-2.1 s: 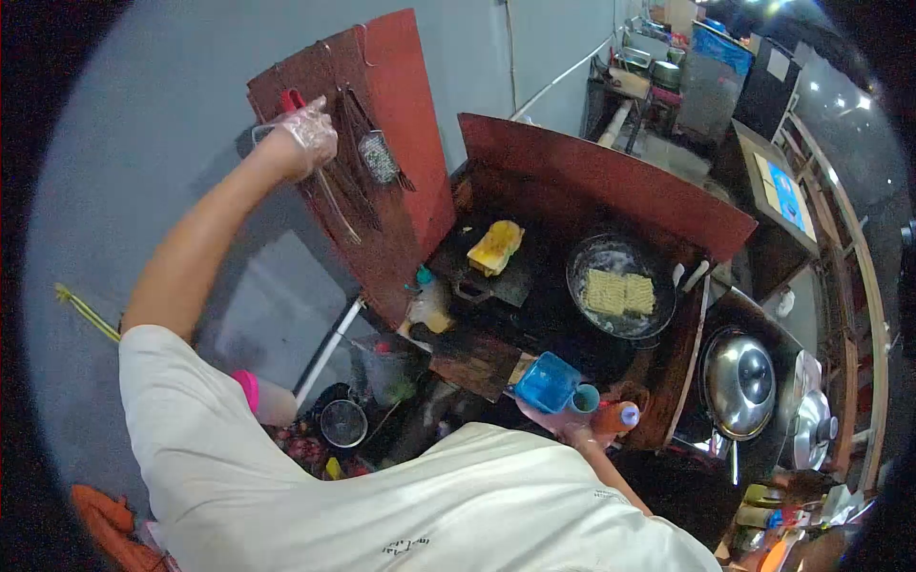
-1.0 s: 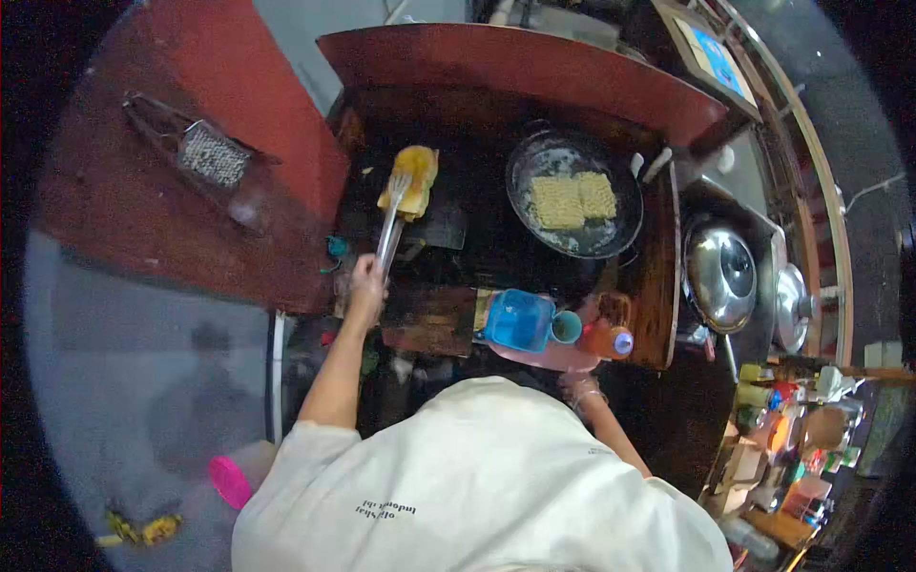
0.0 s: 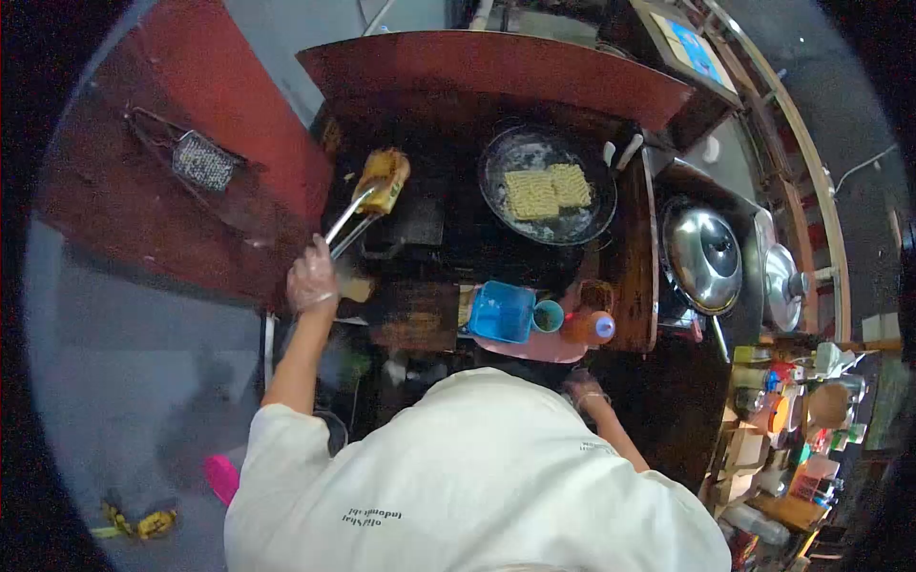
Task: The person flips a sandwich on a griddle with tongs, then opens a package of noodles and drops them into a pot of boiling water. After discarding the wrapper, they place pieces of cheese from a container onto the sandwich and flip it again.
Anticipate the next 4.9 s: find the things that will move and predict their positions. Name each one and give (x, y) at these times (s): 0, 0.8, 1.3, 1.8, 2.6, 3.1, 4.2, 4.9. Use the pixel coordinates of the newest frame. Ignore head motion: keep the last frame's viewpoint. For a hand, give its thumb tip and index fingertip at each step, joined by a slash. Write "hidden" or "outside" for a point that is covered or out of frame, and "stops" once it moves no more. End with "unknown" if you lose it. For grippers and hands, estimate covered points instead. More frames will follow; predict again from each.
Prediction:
red-handled metal tongs: (341, 237) (341, 231) (318, 255) (222, 226) (172, 238) (166, 225) stops
domed steel wok lid with black knob: (703, 257) (703, 257) (703, 257) (703, 257) (703, 257) (704, 257) (541, 183) (549, 186)
left hand: (324, 266)/(316, 236) (335, 251)/(326, 241) (348, 305)/(326, 286) (161, 193)/(169, 163) (143, 221)/(160, 182) (257, 345)/(270, 319) (363, 344)/(366, 339) (522, 294)/(537, 291)
right hand: (568, 386)/(571, 384) (596, 408)/(594, 406) (607, 412)/(603, 412) (619, 410)/(618, 411) (766, 270)/(765, 265) (721, 240)/(729, 243) (550, 153)/(562, 152) (686, 368)/(688, 353)

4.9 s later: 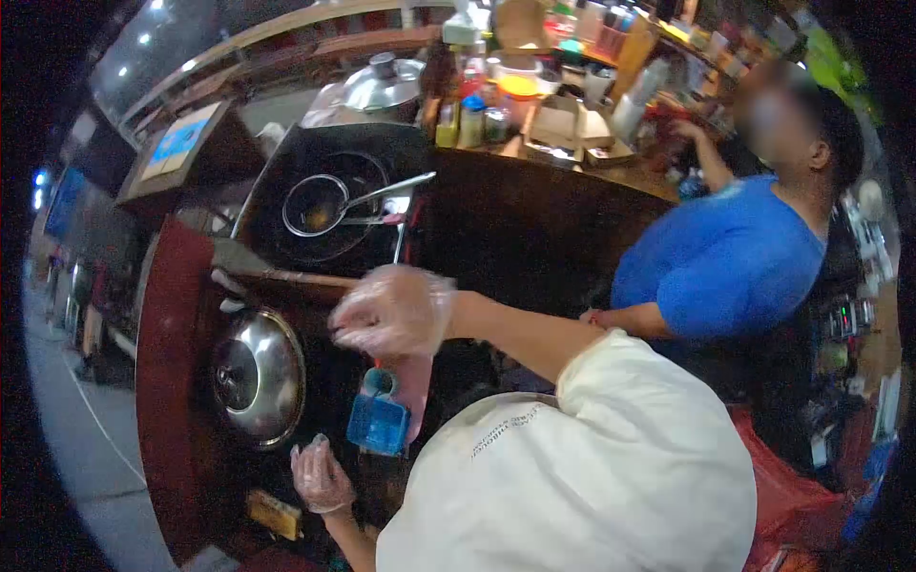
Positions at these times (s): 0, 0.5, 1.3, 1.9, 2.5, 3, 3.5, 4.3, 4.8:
left hand: (328, 454)/(324, 442) (469, 318)/(474, 308) (572, 284)/(585, 254) (430, 385)/(418, 370) (420, 363)/(401, 343) (391, 434)/(364, 417) (382, 531)/(360, 524) (369, 494)/(368, 492) (385, 424)/(380, 409)
right hand: (355, 342)/(346, 329) (685, 175)/(700, 167) (580, 169)/(528, 166) (508, 188)/(493, 188) (667, 114)/(680, 116) (486, 239)/(471, 239) (366, 326)/(356, 324) (463, 293)/(448, 291) (744, 206)/(738, 201)

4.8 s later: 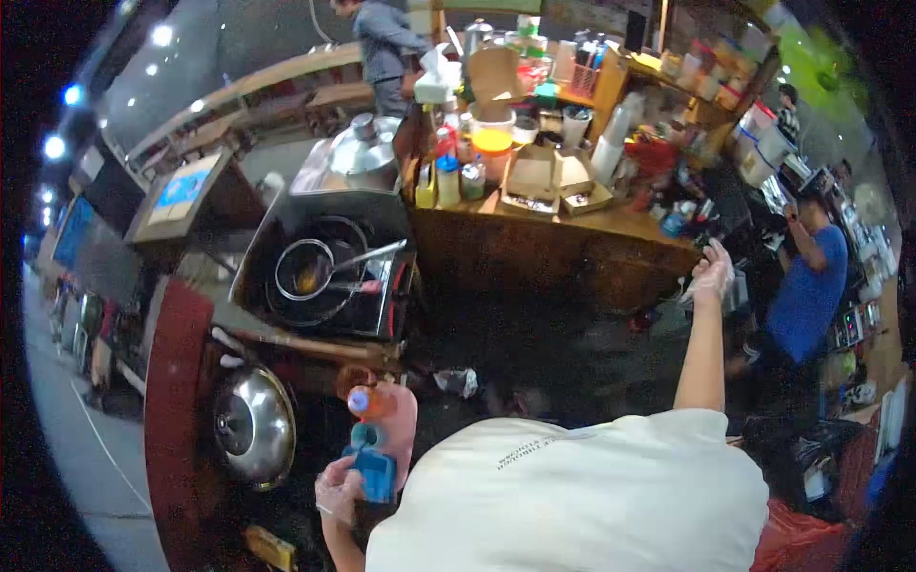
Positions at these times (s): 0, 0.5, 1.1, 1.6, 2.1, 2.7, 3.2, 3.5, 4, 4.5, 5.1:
clear plastic bag: hidden hidden hidden hidden (815, 261) (801, 322) (809, 322) (734, 252) (427, 395) (345, 564) (342, 553)
pale cheese cubes: hidden hidden hidden hidden hidden (800, 324) (809, 323) (728, 254) (427, 388) (356, 554) hidden
left hand: (358, 475)/(354, 461) (426, 384)/(427, 370) (524, 333)/(525, 324) (539, 312)/(539, 305) (533, 302)/(531, 298) (533, 304)/(530, 305) (579, 298)/(576, 298) (652, 267)/(660, 254) (435, 414)/(427, 398) (359, 562)/(356, 567) (356, 546)/(357, 548)
right hand: (718, 244)/(713, 239) (751, 264)/(741, 259) (769, 309)/(757, 305) (795, 313)/(783, 307) (805, 291)/(797, 296) (793, 321)/(806, 324) (806, 319)/(815, 329) (729, 261)/(738, 247) (445, 407)/(405, 378) (372, 560)/(349, 556) (356, 541)/(349, 537)

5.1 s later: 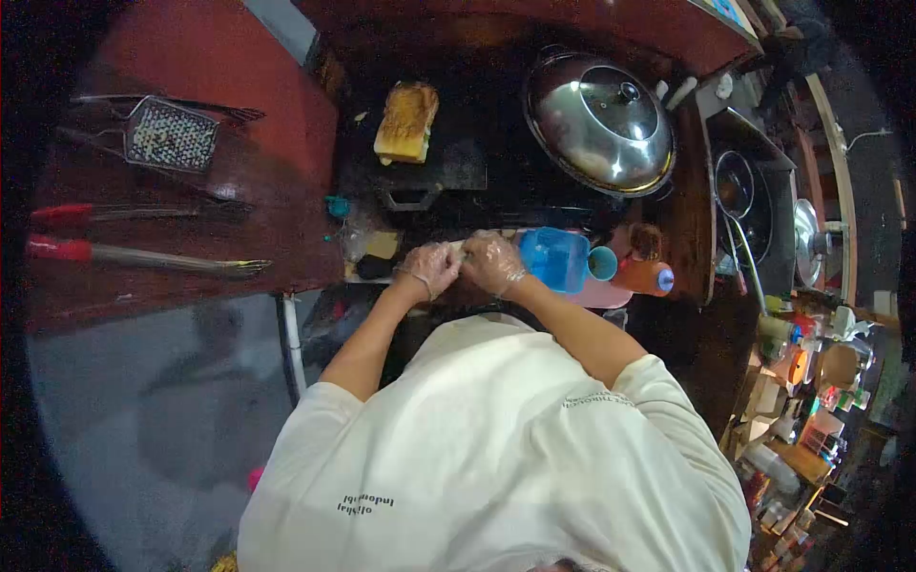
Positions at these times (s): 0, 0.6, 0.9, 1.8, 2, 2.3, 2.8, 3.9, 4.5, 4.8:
clear plastic bag: (457, 253) (468, 247) (467, 247) (473, 253) (472, 251) (453, 245) (515, 254) (606, 275) (607, 276) (618, 282)
pale cheese cubes: hidden hidden hidden (470, 261) (469, 260) (474, 256) (485, 248) (567, 255) (568, 262) (578, 268)
left hand: (457, 261)/(450, 258) (461, 252)/(461, 242) (463, 251)/(459, 244) (458, 246)/(457, 240) (455, 247)/(452, 245) (432, 243)/(436, 244) (488, 252)/(492, 237) (571, 274)/(579, 243) (559, 253)/(570, 250) (579, 253)/(587, 246)
right hand: (467, 262)/(469, 250) (477, 255)/(480, 247) (477, 254)/(480, 244) (473, 247)/(474, 249) (471, 251)/(470, 251) (463, 269)/(462, 259) (538, 275)/(538, 269) (589, 278)/(593, 260) (605, 266)/(604, 258) (605, 296)/(600, 296)

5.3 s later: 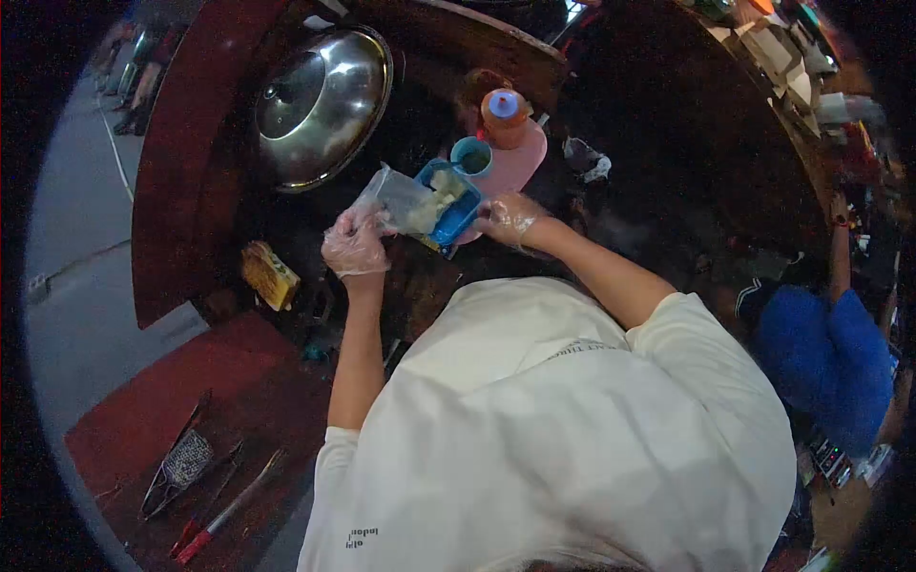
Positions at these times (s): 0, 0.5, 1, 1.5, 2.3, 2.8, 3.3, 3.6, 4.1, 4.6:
red-handled metal tongs: (229, 506) (229, 506) (229, 506) (229, 506) (229, 506) (229, 506) (229, 506) (229, 506) (226, 510) (201, 523)
clear plastic bag: (396, 202) (379, 206) (456, 190) (536, 217) (587, 156) hidden hidden hidden hidden hidden
left hand: (367, 210)/(368, 206) (348, 213)/(355, 211) (421, 229)/(400, 209) (522, 229)/(523, 198) (571, 150)/(569, 152) (548, 148)/(544, 148) (596, 137)/(593, 135) (511, 236)/(497, 224) (221, 529)/(220, 524) (204, 538)/(194, 530)
right hand: (481, 225)/(484, 219) (471, 217)/(463, 186) (502, 169)/(483, 158) (555, 213)/(541, 206) (603, 153)/(589, 146) (666, 229)/(655, 229) (656, 205)/(646, 204) (653, 188)/(657, 196) (590, 184)/(598, 188) (584, 211)/(592, 213)

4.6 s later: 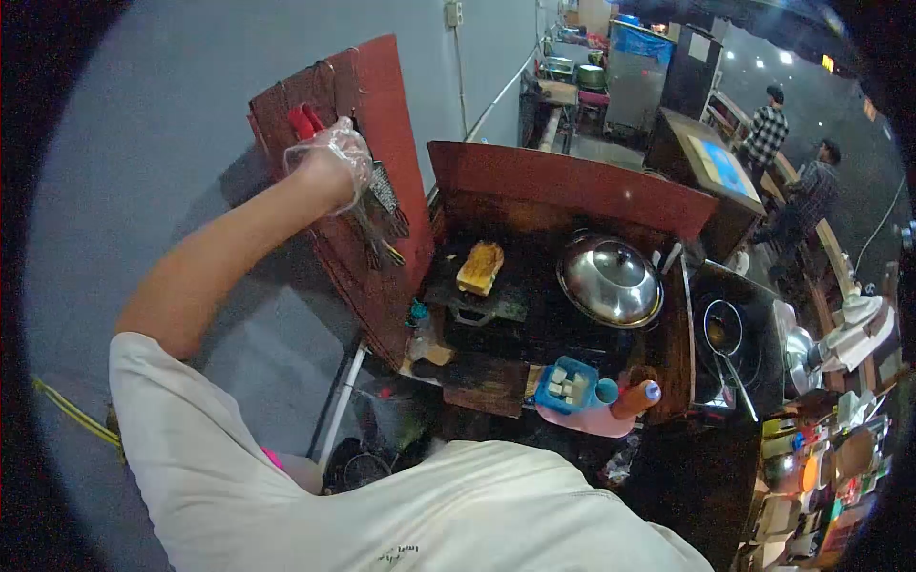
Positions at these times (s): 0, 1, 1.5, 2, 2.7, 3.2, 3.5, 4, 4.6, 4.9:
red-handled metal tongs: (345, 186) (450, 325) (461, 307) (460, 295) (437, 294) (435, 339) (457, 311) (461, 303) stops
left hand: (342, 185)/(344, 175) (447, 330)/(443, 340) (464, 307)/(466, 321) (465, 295)/(463, 309) (418, 303)/(422, 282) (427, 350)/(427, 362) (455, 317)/(456, 331) (455, 314)/(459, 328) (459, 299)/(458, 309) (459, 301)/(459, 311)
right hand: (587, 484)/(587, 490) (574, 535)/(572, 536) (559, 527)/(556, 526) (566, 533)/(562, 533) (569, 528)/(568, 525) (563, 522)/(559, 521) (558, 538)/(555, 536) (558, 542)/(558, 543) (579, 527)/(578, 523) (572, 536)/(573, 532)

